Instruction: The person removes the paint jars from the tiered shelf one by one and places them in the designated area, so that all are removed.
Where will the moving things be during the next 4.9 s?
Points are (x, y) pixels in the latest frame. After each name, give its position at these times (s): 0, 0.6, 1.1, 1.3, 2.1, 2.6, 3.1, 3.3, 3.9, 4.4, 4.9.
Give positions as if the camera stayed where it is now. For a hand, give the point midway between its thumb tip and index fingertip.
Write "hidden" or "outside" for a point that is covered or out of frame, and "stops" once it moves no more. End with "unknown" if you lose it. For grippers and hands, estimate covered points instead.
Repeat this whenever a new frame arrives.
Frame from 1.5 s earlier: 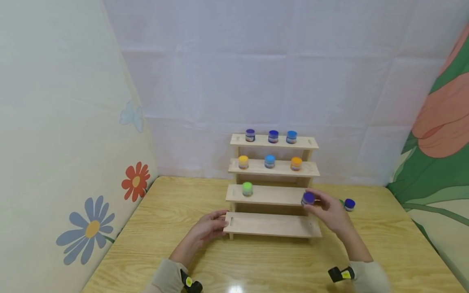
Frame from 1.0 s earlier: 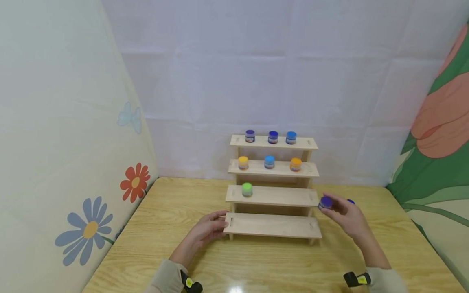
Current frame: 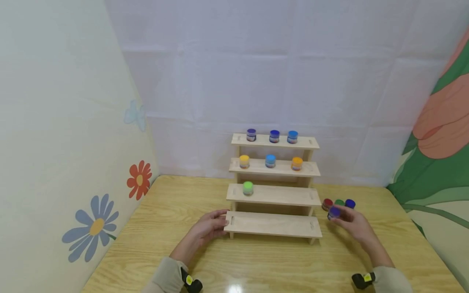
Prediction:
right hand: (315, 211) (311, 215) (311, 214) (310, 214) (304, 192) (278, 188) (258, 187) (252, 187) (239, 185) (232, 184) (231, 186)

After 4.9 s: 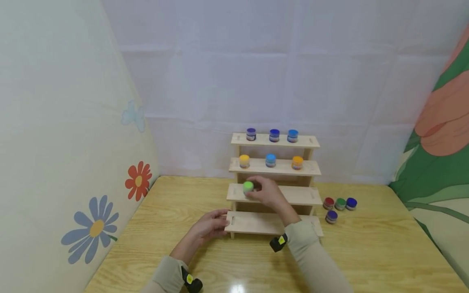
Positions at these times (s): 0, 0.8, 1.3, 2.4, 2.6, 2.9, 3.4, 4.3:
lime green paint jar: (248, 188) (254, 188) (267, 191) (304, 200) (312, 202) (324, 204) (343, 210) (348, 217)
right hand: (231, 186) (236, 186) (249, 189) (284, 197) (292, 198) (305, 200) (322, 205) (328, 213)

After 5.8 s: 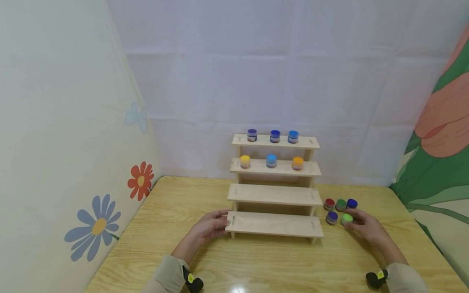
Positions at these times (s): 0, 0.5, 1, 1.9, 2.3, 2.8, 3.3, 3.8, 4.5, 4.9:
orange paint jar: (298, 164) (298, 164) (298, 164) (298, 164) (298, 163) (300, 163) (318, 167) (338, 184) (355, 201) (361, 210)
right hand: (327, 215) (325, 191) (306, 172) (283, 160) (278, 160) (281, 160) (298, 163) (318, 179) (334, 196) (340, 205)

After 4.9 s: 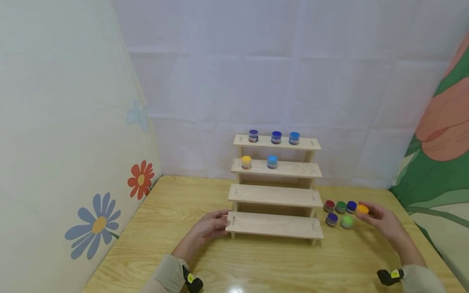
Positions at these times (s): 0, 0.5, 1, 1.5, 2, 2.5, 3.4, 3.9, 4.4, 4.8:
right hand: (341, 206) (342, 213) (340, 214) (338, 215) (343, 206) (325, 183) (296, 166) (280, 163) (268, 159) (262, 157)

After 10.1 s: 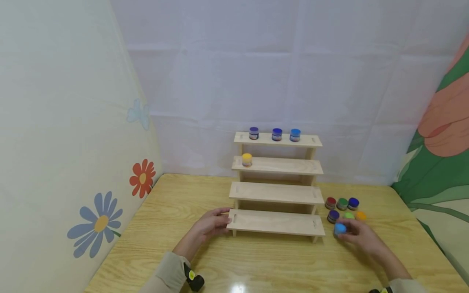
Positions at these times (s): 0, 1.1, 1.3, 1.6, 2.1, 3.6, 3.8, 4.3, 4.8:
right hand: (320, 227) (321, 224) (322, 211) (318, 191) (300, 173) (239, 155) (236, 155) (230, 156) (231, 158)

